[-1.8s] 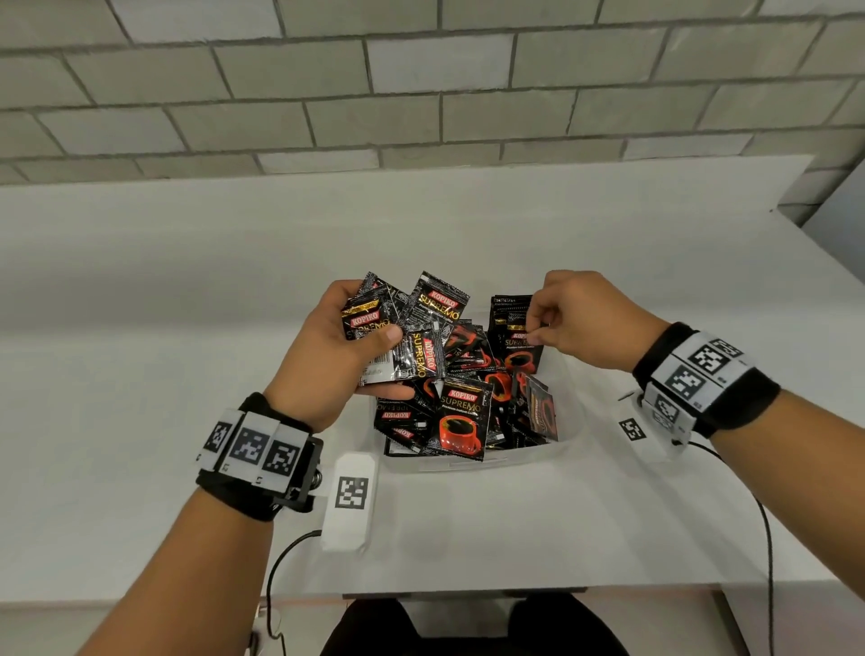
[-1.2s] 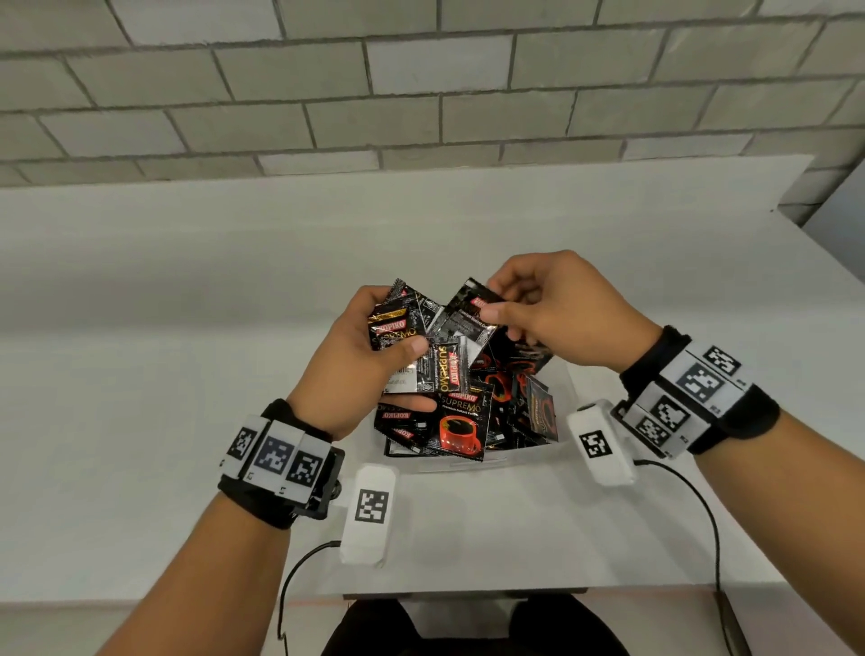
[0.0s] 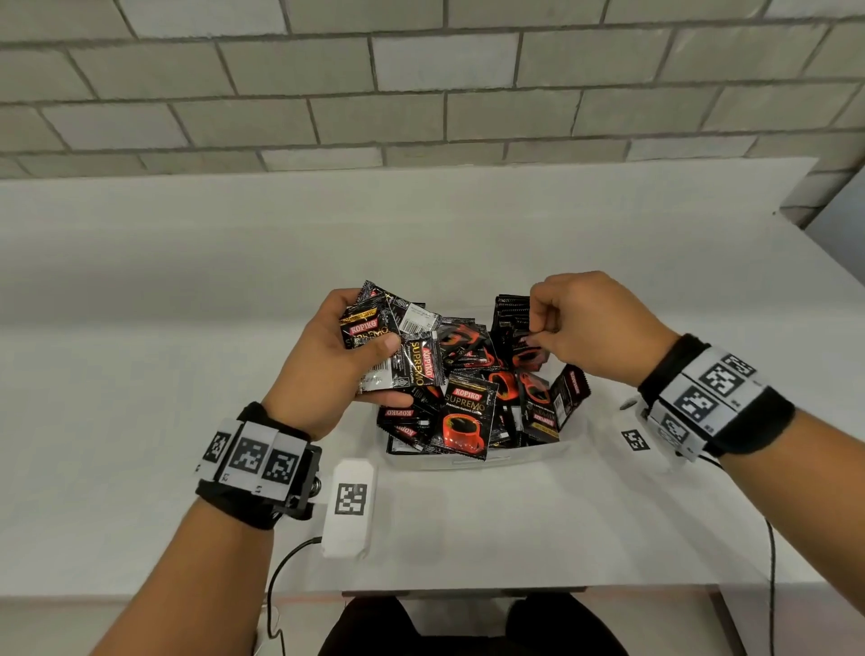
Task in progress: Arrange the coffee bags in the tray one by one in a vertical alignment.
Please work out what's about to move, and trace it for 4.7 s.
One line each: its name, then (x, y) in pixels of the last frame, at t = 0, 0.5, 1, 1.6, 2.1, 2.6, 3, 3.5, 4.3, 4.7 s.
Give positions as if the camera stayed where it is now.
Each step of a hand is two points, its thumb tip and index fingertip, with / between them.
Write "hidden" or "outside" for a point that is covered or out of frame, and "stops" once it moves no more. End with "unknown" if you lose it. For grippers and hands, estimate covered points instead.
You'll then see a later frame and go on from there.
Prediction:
bunch of black coffee sachets: (391, 338) (391, 336) (395, 336) (428, 319) (438, 355) (450, 367) (409, 352) (414, 357) (430, 354) (434, 359)
black and red coffee sachet: hidden hidden hidden (465, 333) (492, 337) (514, 379) (546, 328) (526, 352) (529, 356) hidden
black and red coffee sachet: hidden hidden hidden hidden hidden hidden hidden hidden (501, 281) (461, 352)
left hand: (392, 338)/(380, 303) (395, 339)/(382, 300) (399, 338)/(388, 300) (437, 318)/(426, 288) (431, 340)/(435, 313) (455, 358)/(455, 317) (400, 343)/(393, 307) (406, 348)/(401, 311) (430, 341)/(420, 299) (431, 320)/(457, 333)
right hand: (535, 340)/(540, 331) (526, 346)/(524, 314) (524, 334)/(519, 310) (452, 351)/(485, 350) (526, 346)/(517, 320) (514, 359)/(515, 312) (566, 319)/(564, 313) (543, 348)/(545, 331) (522, 300)/(528, 292) (466, 387)/(448, 349)

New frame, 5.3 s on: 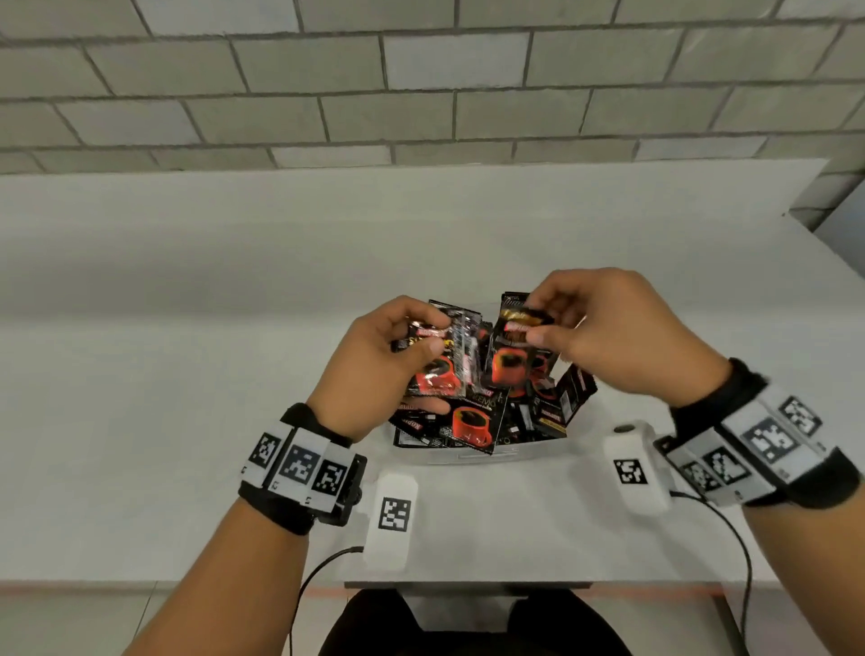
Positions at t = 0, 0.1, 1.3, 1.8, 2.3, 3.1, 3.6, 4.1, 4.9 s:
bunch of black coffee sachets: (443, 352) (422, 352) (433, 359) (459, 351) (451, 342) (514, 438) (516, 435) (511, 378) hidden
black and red coffee sachet: (514, 352) (533, 326) (533, 361) (538, 362) hidden hidden hidden hidden hidden
black and red coffee sachet: hidden hidden hidden (461, 348) (520, 330) (548, 357) stops
left hand: (437, 343)/(445, 329) (414, 341)/(419, 328) (429, 345)/(436, 334) (449, 352)/(446, 296) (453, 343)/(441, 282) (513, 424)/(499, 421) (515, 426)/(506, 426) (512, 370)/(523, 361) (440, 324)/(424, 291)
right hand: (526, 335)/(526, 319) (550, 321)/(557, 312) (536, 350)/(544, 341) (515, 321)/(532, 317) (531, 320)/(524, 290) (564, 337)/(566, 332) (555, 355)/(558, 340) (549, 338)/(565, 313) (551, 280)/(551, 263)

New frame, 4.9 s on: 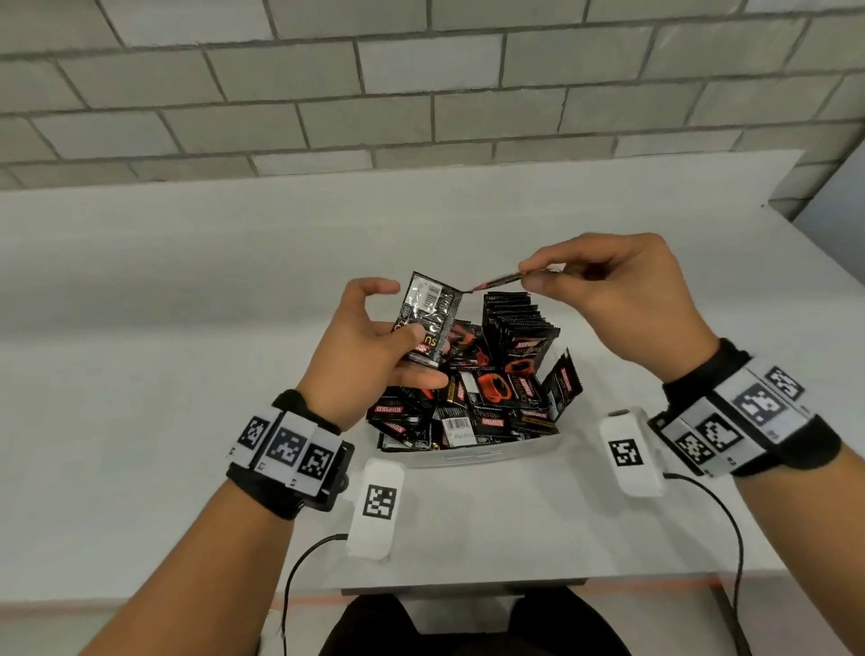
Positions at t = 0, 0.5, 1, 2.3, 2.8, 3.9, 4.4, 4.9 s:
black and red coffee sachet: (501, 281) (523, 323) (520, 366) hidden hidden hidden hidden hidden
black and red coffee sachet: (428, 318) (425, 338) (412, 344) (526, 358) (523, 369) hidden hidden hidden
left hand: (419, 327)/(403, 295) (417, 337)/(423, 328) (380, 348)/(415, 326) (521, 432)/(516, 392) (509, 416)/(511, 413) (496, 434)/(505, 382) (489, 418)/(495, 397) (491, 427)/(494, 401)
right hand: (526, 279)/(525, 262) (545, 306)/(542, 282) (541, 351)/(541, 349) (534, 339)/(532, 339) (516, 350)/(535, 343) (553, 367)/(516, 354) (559, 374)/(544, 366) (557, 373)/(536, 368)

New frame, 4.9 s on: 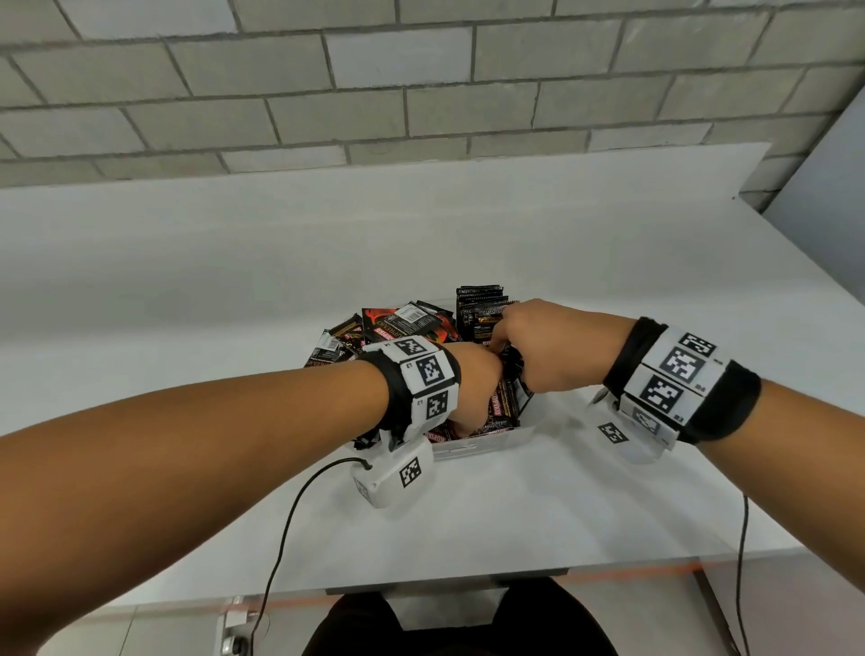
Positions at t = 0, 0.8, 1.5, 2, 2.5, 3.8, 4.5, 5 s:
bunch of black coffee sachets: (499, 403) (489, 392) (405, 320) (424, 323) (424, 313) (414, 348) (418, 339) (396, 355)
black and red coffee sachet: (518, 379) (512, 376) (508, 374) (470, 313) (431, 327) (445, 356) (443, 360) (452, 354)
left hand: (466, 422)/(470, 396) (471, 405)/(493, 385) (411, 342)/(401, 313) (450, 378)/(445, 307) (400, 343)/(386, 271) (389, 356)/(397, 341) (429, 365)/(420, 317) (399, 348)/(404, 322)
right hand: (529, 367)/(510, 362) (525, 364)/(500, 353) (527, 363)/(506, 365) (462, 303)/(485, 297) (428, 319)/(424, 284) (446, 352)/(445, 308) (440, 355)/(464, 310) (462, 343)/(456, 311)

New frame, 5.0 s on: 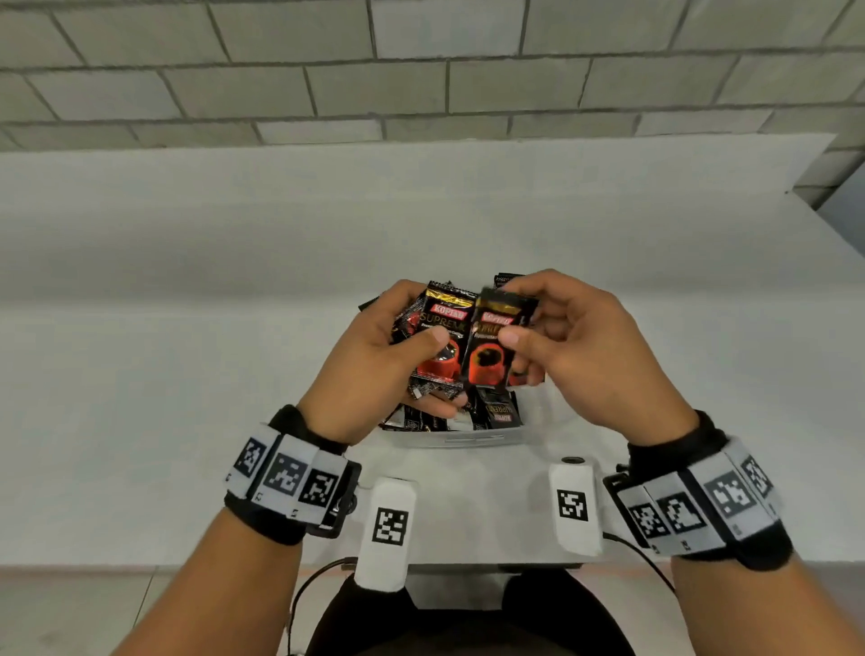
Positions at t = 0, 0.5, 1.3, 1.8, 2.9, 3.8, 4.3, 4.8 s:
bunch of black coffee sachets: (438, 338) (412, 346) (445, 338) (422, 329) (459, 330) (427, 334) (420, 338) (425, 343)
black and red coffee sachet: (495, 341) (527, 359) (531, 371) hidden hidden hidden hidden hidden
black and red coffee sachet: hidden hidden (485, 344) (539, 367) (538, 374) (538, 374) hidden hidden
black and red coffee sachet: hidden hidden hidden (441, 326) (527, 302) (557, 294) (539, 348) (534, 366)
left hand: (441, 331)/(447, 305) (410, 339)/(417, 316) (457, 322)/(467, 316) (408, 310)/(414, 304) (455, 331)/(460, 312) (420, 329)/(423, 311) (414, 332)/(417, 313) (419, 339)/(422, 318)
right hand: (506, 330)/(502, 296) (540, 347)/(540, 343) (504, 334)/(508, 324) (554, 364)/(547, 350) (518, 346)/(527, 303) (572, 309)/(550, 321) (554, 347)/(549, 315) (542, 357)/(536, 337)

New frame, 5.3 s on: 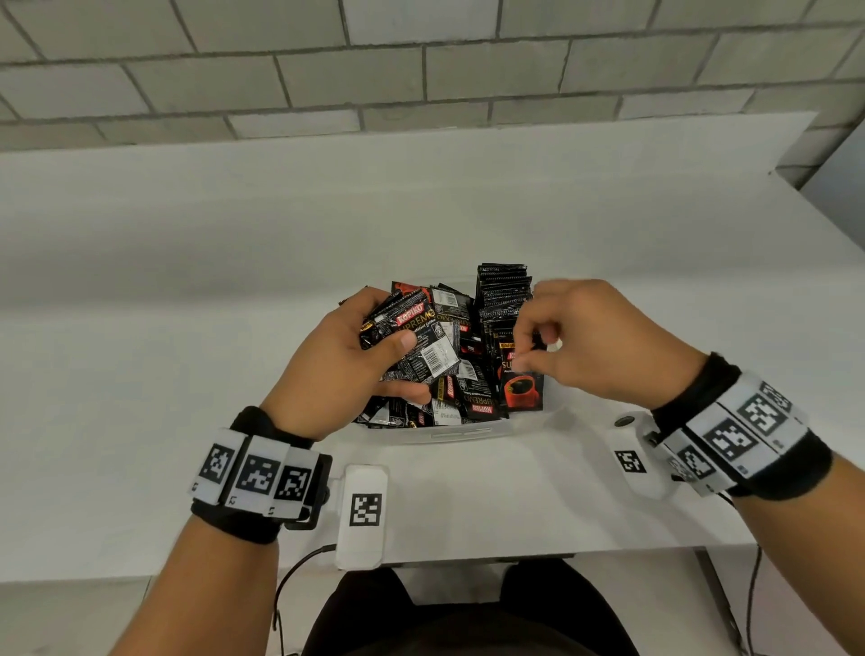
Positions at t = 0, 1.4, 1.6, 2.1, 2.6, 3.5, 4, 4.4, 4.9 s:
bunch of black coffee sachets: (411, 338) (434, 351) (426, 323) (426, 341) (422, 343) (422, 315) (417, 337) (412, 337) hidden
black and red coffee sachet: hidden (526, 295) (460, 315) (499, 345) (523, 362) hidden hidden hidden hidden
black and red coffee sachet: hidden hidden hidden hidden hidden (448, 329) (497, 355) (523, 365) hidden
black and red coffee sachet: hidden hidden hidden hidden hidden hidden (417, 337) (412, 337) (500, 372)
left hand: (406, 333)/(408, 312) (426, 350)/(430, 315) (449, 340)/(448, 310) (423, 334)/(424, 309) (412, 337)/(414, 313) (439, 323)/(437, 309) (423, 341)/(403, 310) (405, 340)/(384, 335) (494, 380)/(471, 363)
right hand: (512, 370)/(520, 358) (515, 296)/(537, 286) (462, 365)/(479, 338) (493, 322)/(484, 303) (532, 358)/(536, 335) (448, 373)/(452, 345) (507, 342)/(502, 315) (535, 362)/(541, 338) (501, 347)/(501, 332)

